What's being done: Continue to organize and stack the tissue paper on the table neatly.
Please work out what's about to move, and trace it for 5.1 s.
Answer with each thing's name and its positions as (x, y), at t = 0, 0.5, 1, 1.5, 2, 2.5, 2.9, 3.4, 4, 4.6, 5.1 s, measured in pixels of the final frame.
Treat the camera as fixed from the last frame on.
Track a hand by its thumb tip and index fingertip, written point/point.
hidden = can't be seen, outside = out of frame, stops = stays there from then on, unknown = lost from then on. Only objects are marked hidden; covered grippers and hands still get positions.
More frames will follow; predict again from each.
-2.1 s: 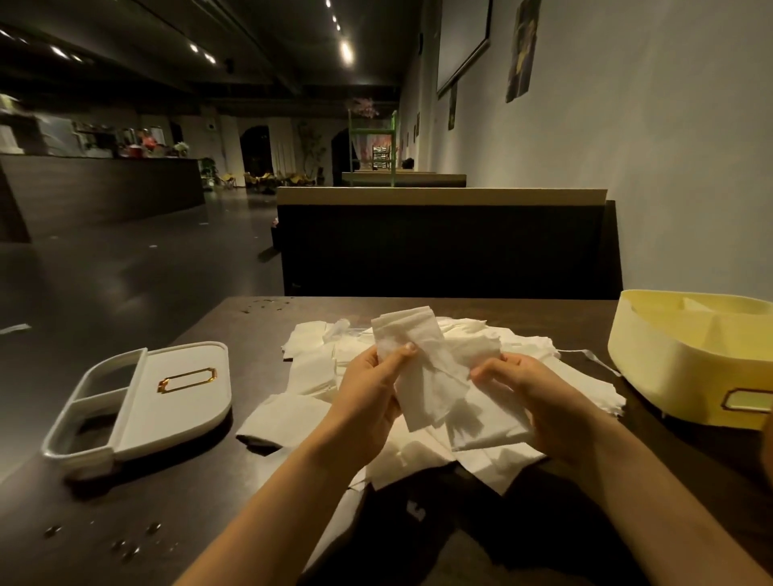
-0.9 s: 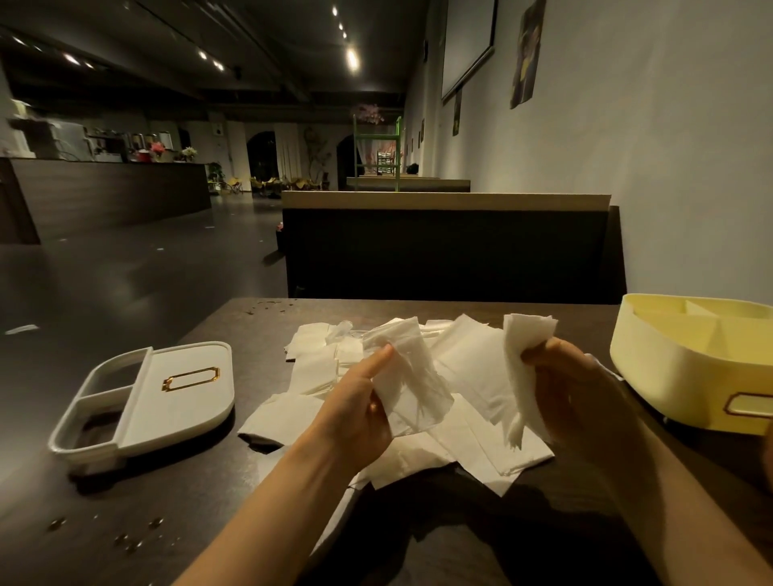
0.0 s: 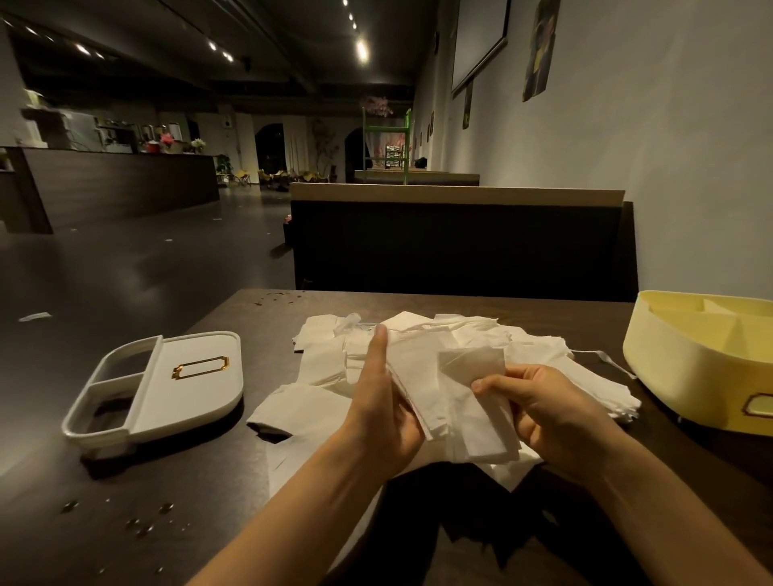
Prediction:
stack of white tissues: (417, 381) (466, 406) (446, 407) (404, 379) (357, 345) (354, 365) (345, 363) (329, 354) (401, 403) (432, 414) (354, 364)
folded white tissue: hidden hidden hidden (490, 428) (438, 423) (418, 418) (408, 409) (465, 376) (455, 368) hidden hidden
left hand: (398, 324)/(449, 345) (447, 372)/(471, 375) (451, 385)/(462, 388) (406, 364)/(412, 372) (357, 330)/(363, 331) (353, 343)/(352, 339) (341, 343)/(337, 342) (330, 338)/(342, 329) (395, 374)/(415, 373) (439, 386)/(446, 388) (362, 357)/(373, 358)
right hand: (469, 388)/(463, 379) (478, 368)/(464, 364) (476, 368)/(469, 355) (489, 478)/(480, 417) (411, 456)/(406, 382) (425, 422)/(411, 396) (410, 413)/(412, 405) (475, 352)/(468, 353) (449, 360)/(434, 338) (444, 358)/(431, 355) (477, 445)/(476, 397)

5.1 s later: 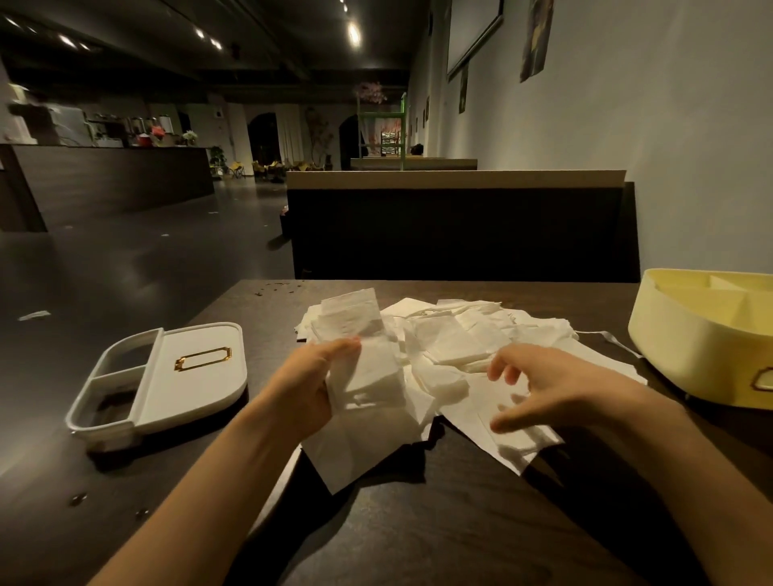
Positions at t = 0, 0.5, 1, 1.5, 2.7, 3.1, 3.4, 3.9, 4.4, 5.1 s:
stack of white tissues: (359, 350) (345, 341) (342, 339) (415, 394) (335, 338) (321, 328) (324, 328) (321, 328) (369, 361) (389, 374)
folded white tissue: (501, 423) (495, 415) (495, 404) (459, 321) hidden hidden hidden hidden hidden hidden
loose white tissue: (368, 445) (368, 445) (368, 445) (368, 445) (368, 445) (351, 433) (351, 432) (413, 369) (488, 340) (505, 327)
left hand: (366, 343)/(377, 343) (346, 330)/(353, 333) (342, 327)/(346, 332) (410, 372)/(427, 370) (334, 317)/(347, 312) (315, 306)/(323, 300) (322, 307)/(329, 304) (318, 307)/(323, 303) (375, 341)/(377, 342) (392, 354)/(394, 359)
right hand: (485, 427)/(482, 380) (461, 419)/(491, 404) (470, 370)/(472, 378) (483, 316)/(463, 301) (421, 416)/(402, 360) (408, 406)/(385, 383) (422, 403)/(409, 387) (457, 321)/(443, 346) (493, 338)/(476, 324) (514, 319)/(498, 308)

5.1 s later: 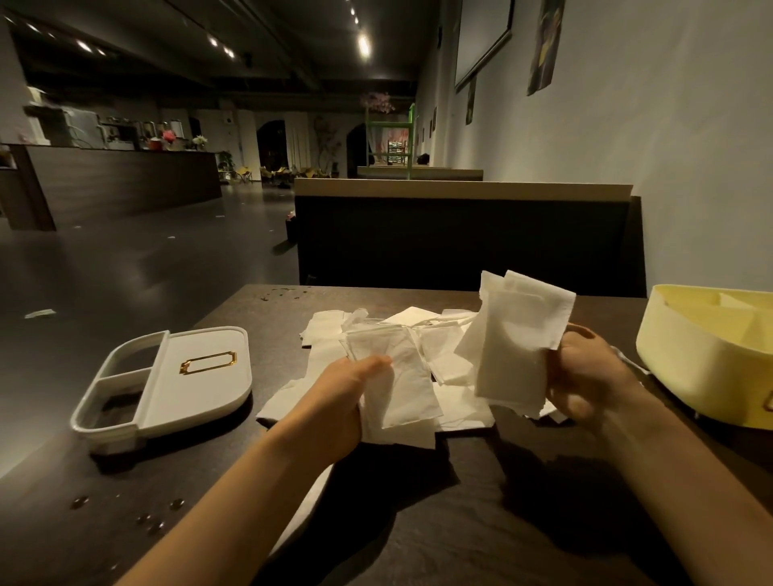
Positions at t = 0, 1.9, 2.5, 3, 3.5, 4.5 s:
stack of white tissues: (395, 384) (440, 419) (438, 422) (451, 421) (466, 414) (457, 411)
left hand: (399, 364)/(400, 368) (440, 377)/(451, 383) (428, 373)/(439, 388) (446, 373)/(454, 375) (462, 386)/(473, 385) (458, 409)/(466, 389)
right hand: (522, 332)/(507, 320) (454, 351)/(454, 378) (504, 410)/(495, 399) (478, 347)/(458, 349) (465, 342)/(463, 327) (485, 325)/(476, 335)

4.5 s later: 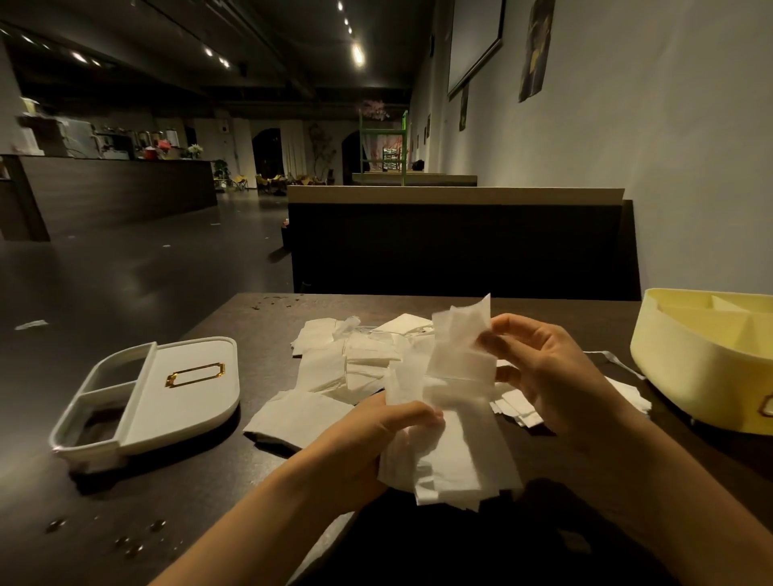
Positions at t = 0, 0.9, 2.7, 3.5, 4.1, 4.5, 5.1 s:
stack of white tissues: (447, 423) (439, 433) (434, 422) (427, 371) (481, 479) (487, 482) (489, 483)
left hand: (448, 421)/(457, 400) (436, 396)/(444, 389) (441, 388)/(443, 374) (400, 363)/(398, 343) (474, 513)/(452, 421) (461, 499)/(448, 419) (486, 498)/(445, 392)
right hand: (474, 334)/(466, 344) (445, 398)/(445, 377) (445, 360)/(451, 319) (451, 383)/(447, 351) (500, 518)/(489, 405) (514, 511)/(508, 387) (512, 502)/(520, 386)

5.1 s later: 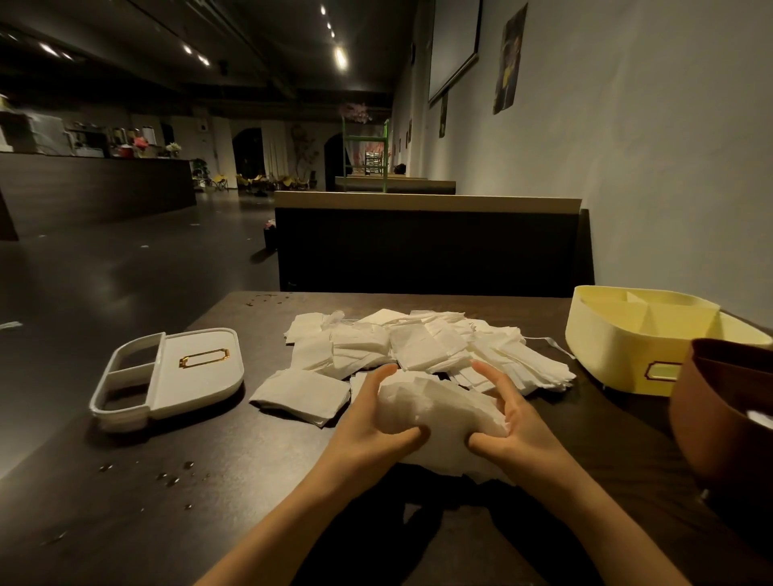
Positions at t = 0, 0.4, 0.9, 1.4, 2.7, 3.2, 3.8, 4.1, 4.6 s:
left hand: (436, 431)/(409, 359) (437, 440)/(423, 391) (414, 422)/(408, 416) (423, 433)/(395, 345) (429, 404)/(407, 357) (426, 431)/(409, 366) (433, 445)/(421, 384) (424, 445)/(417, 394) (428, 370)/(426, 383)
right hand: (457, 438)/(464, 354) (455, 447)/(464, 362) (458, 449)/(462, 366) (450, 435)/(455, 354) (446, 446)/(438, 378) (449, 445)/(451, 375) (472, 456)/(478, 369) (451, 442)/(449, 376) (451, 366)/(455, 377)

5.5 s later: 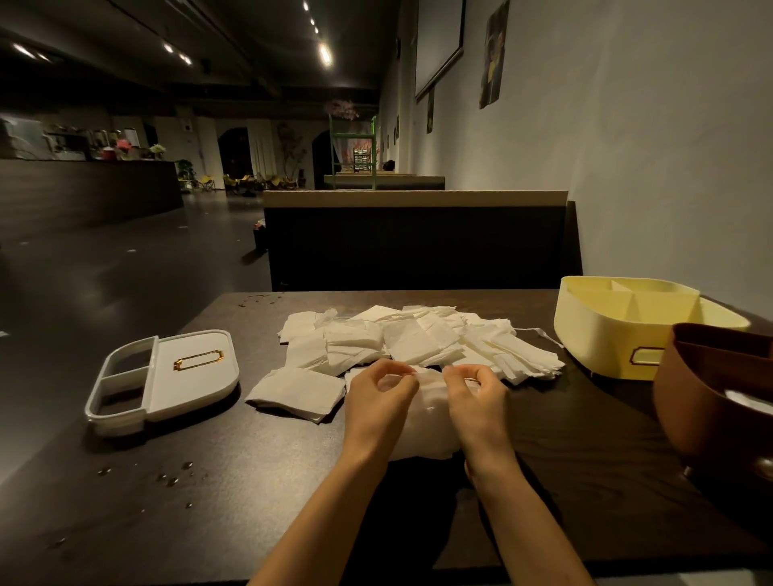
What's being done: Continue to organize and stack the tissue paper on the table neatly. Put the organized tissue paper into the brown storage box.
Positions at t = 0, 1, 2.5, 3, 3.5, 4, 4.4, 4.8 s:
stack of white tissues: (428, 414) (421, 422) (610, 321) outside outside outside outside outside
left hand: (413, 377)/(420, 372) (430, 369)/(416, 366) (588, 311)/(580, 319) outside/(733, 339) (766, 393)/(712, 337) outside outside (756, 318)/(759, 322)
right hand: (444, 362)/(446, 371) (446, 349)/(445, 382) (630, 318)/(624, 323) outside outside outside outside outside

